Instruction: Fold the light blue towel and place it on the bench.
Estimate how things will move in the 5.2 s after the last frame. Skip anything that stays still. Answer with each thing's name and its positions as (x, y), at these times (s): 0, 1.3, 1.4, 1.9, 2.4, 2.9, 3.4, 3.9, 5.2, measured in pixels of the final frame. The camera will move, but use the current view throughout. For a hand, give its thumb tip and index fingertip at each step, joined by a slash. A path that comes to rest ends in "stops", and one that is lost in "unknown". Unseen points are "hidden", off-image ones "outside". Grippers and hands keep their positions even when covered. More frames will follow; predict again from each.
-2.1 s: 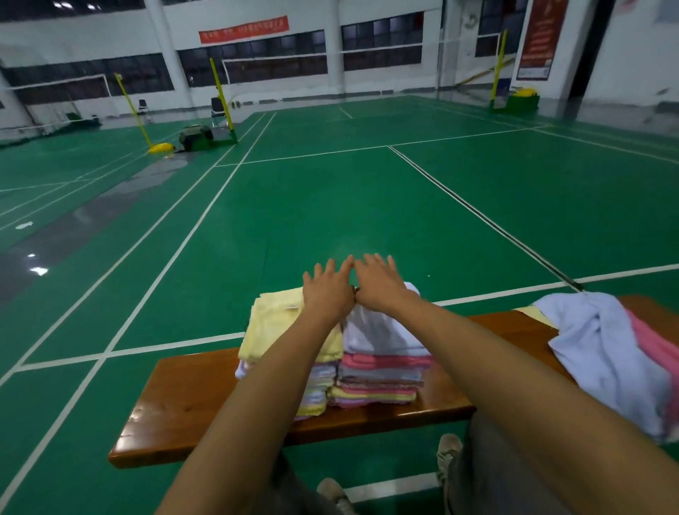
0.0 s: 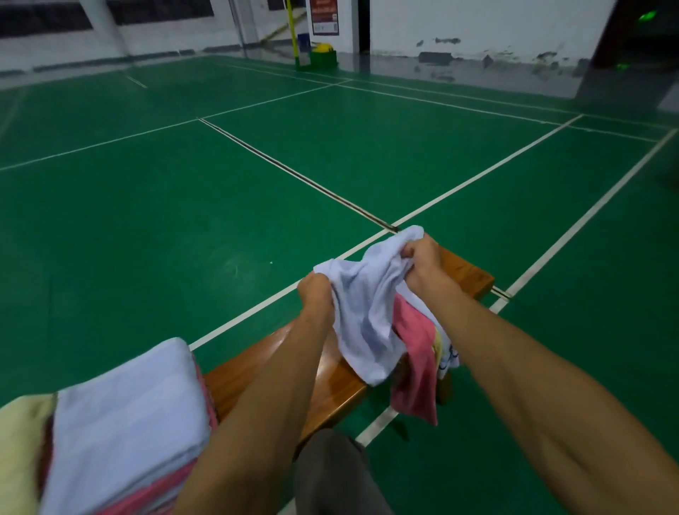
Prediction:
light blue towel: (367, 297) (315, 303) (306, 309) (323, 297) (326, 306) (322, 305) (315, 298) (307, 282) (311, 313)
left hand: (329, 279)/(331, 280) (257, 264)/(263, 245) (251, 263)/(262, 250) (228, 233)/(214, 233) (233, 248)/(247, 224) (214, 245)/(225, 245) (179, 233)/(189, 238) (192, 215)/(198, 225) (209, 288)/(211, 298)
right hand: (404, 250)/(396, 251) (371, 217)/(355, 217) (369, 195)/(351, 222) (393, 176)/(407, 192) (400, 186)/(403, 186) (386, 210)/(395, 198) (415, 209)/(413, 212) (396, 198)/(406, 212) (390, 241)/(396, 254)

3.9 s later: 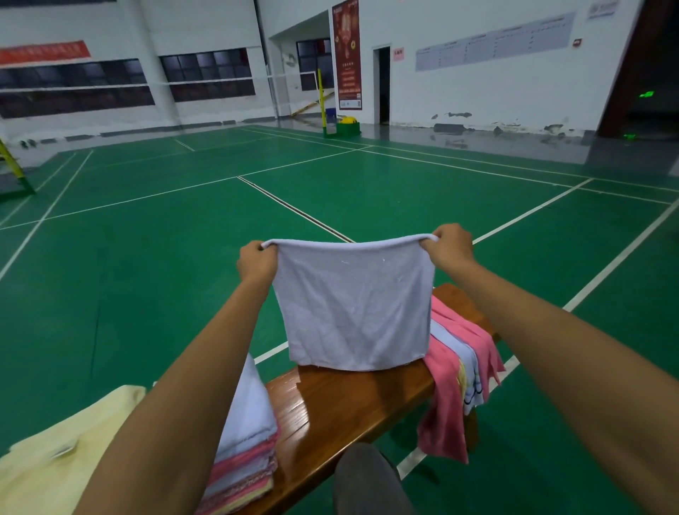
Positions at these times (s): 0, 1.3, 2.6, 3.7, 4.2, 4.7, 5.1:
light blue towel: (355, 304) (356, 331) (368, 371) (352, 389) (334, 387) (340, 366) (342, 355)
left hand: (269, 249)/(273, 257) (275, 307)/(274, 316) (317, 358)/(304, 347) (328, 358)/(338, 364) (306, 388)/(299, 385) (327, 359)/(324, 372) (321, 343)/(316, 348)
right hand: (426, 241)/(434, 252) (421, 275)/(426, 287) (402, 340)/(410, 338) (337, 352)/(343, 345) (344, 362)/(354, 354) (341, 341)/(349, 354) (357, 335)/(359, 335)

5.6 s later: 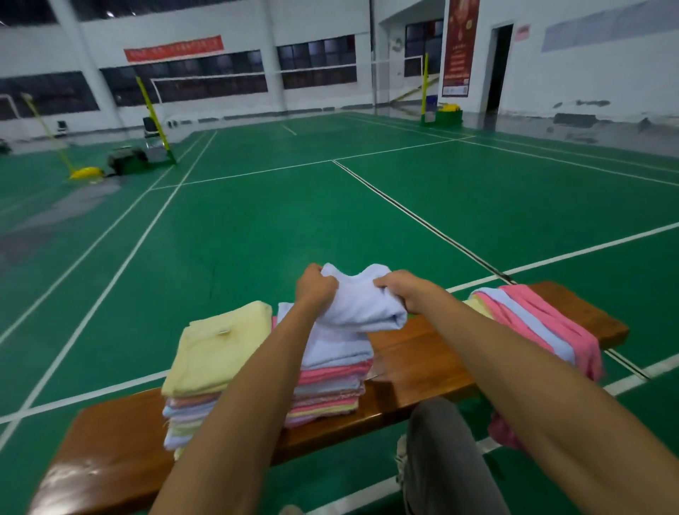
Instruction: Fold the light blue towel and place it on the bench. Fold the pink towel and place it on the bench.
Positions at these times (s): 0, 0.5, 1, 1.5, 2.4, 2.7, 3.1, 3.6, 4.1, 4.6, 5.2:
light blue towel: (358, 301) (323, 323) (315, 317) (317, 315) (304, 326) stops
pink towel: (515, 324) (515, 324) (515, 324) (515, 324) (515, 324) (515, 324) (518, 321) (506, 338) (477, 332) (467, 301) (469, 307)
left hand: (332, 281)/(325, 277) (292, 312)/(274, 293) (312, 318)/(298, 301) (315, 314)/(295, 298) (423, 281)/(409, 281) (468, 295)/(455, 297) (502, 325)/(494, 330) (487, 306)/(485, 320) (467, 299)/(464, 299) (426, 257)/(430, 260) (469, 248)/(453, 235)
right hand: (377, 284)/(378, 290) (334, 309)/(342, 302) (319, 318)/(326, 298) (320, 316)/(329, 296) (425, 291)/(424, 274) (469, 306)/(469, 292) (510, 330)/(515, 322) (475, 326)/(471, 335) (466, 287)/(454, 308) (478, 220)/(470, 245) (454, 240)/(457, 243)

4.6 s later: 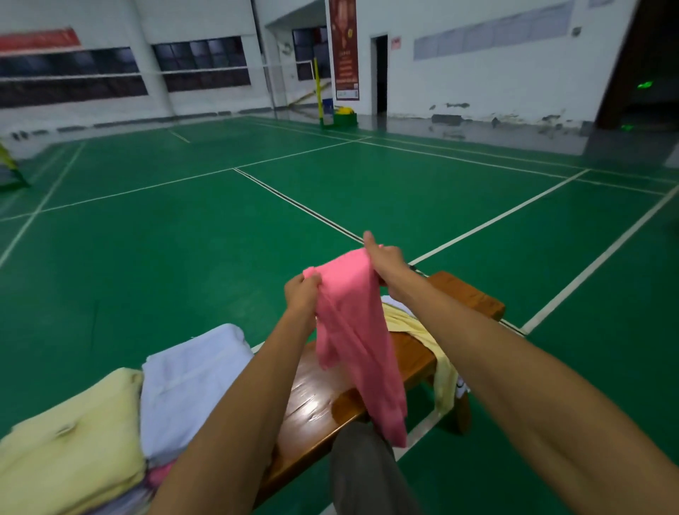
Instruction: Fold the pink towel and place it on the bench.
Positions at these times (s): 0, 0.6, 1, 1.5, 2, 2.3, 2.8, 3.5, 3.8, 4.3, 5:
pink towel: (359, 329) (359, 339) (355, 345) (354, 342) (359, 318) (354, 311) (358, 315) (354, 301) (349, 305) (341, 301) (337, 315)
left hand: (322, 278)/(325, 281) (359, 265)/(343, 252) (356, 266)/(335, 262) (317, 276)/(321, 272) (303, 264)/(298, 260) (282, 262)/(287, 265) (292, 264)/(294, 262) (271, 245)/(278, 239) (284, 246)/(279, 237) (269, 228)/(260, 238) (256, 243)/(256, 235)
right hand: (365, 234)/(363, 259) (346, 257)/(348, 260) (347, 258)/(345, 262) (361, 263)/(361, 267) (395, 215)/(386, 241) (421, 229)/(388, 240) (390, 217)/(387, 229) (427, 213)/(403, 245) (399, 233)/(404, 232) (396, 205)/(393, 195) (383, 237)/(386, 235)

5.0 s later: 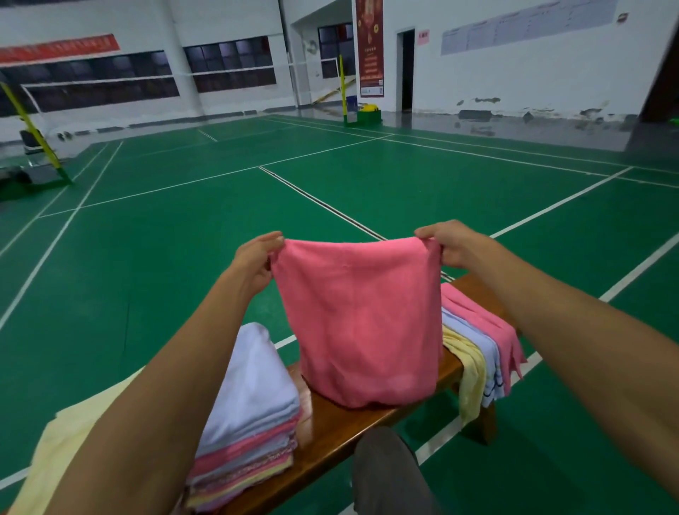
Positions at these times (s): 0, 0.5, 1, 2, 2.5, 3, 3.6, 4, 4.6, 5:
pink towel: (363, 319) (342, 311) (351, 320) (351, 281) (357, 302) (368, 312) (381, 360) (374, 356) stops
left hand: (284, 244)/(284, 235) (267, 260)/(279, 254) (258, 264)/(266, 260) (269, 236)/(274, 242) (275, 240)/(281, 246) (295, 302)/(291, 308) (313, 358)/(308, 360) (297, 332)/(297, 334) (371, 349)/(358, 329) (390, 362)/(372, 338)
right hand: (412, 240)/(415, 238) (397, 258)/(392, 250) (406, 251)/(396, 245) (432, 210)/(427, 212) (431, 208)/(425, 210) (439, 266)/(434, 264) (445, 341)/(451, 336) (428, 310)/(429, 311) (398, 328)/(420, 327) (414, 322)/(419, 313)

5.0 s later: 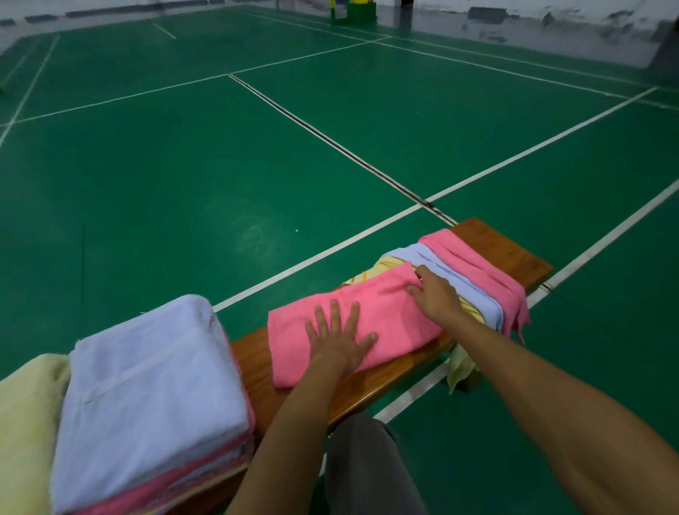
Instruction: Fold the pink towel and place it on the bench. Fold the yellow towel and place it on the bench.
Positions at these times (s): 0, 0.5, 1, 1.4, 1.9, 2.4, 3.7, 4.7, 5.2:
pink towel: (359, 324) (369, 346) (345, 359) (336, 351) (339, 338) (275, 297) (11, 441) (34, 444) outside
left hand: (376, 333)/(355, 301) (396, 349)/(379, 319) (318, 314)/(337, 334) (302, 354)/(281, 347) (313, 328)/(302, 329) (223, 287)/(218, 281) outside outside (103, 322)/(102, 301)
right hand: (408, 284)/(414, 271) (407, 294)/(411, 284) (331, 332)/(332, 309) (354, 347)/(363, 328) (350, 325)/(357, 317) (288, 285)/(301, 280) outside/(8, 412) outside (140, 344)/(127, 309)

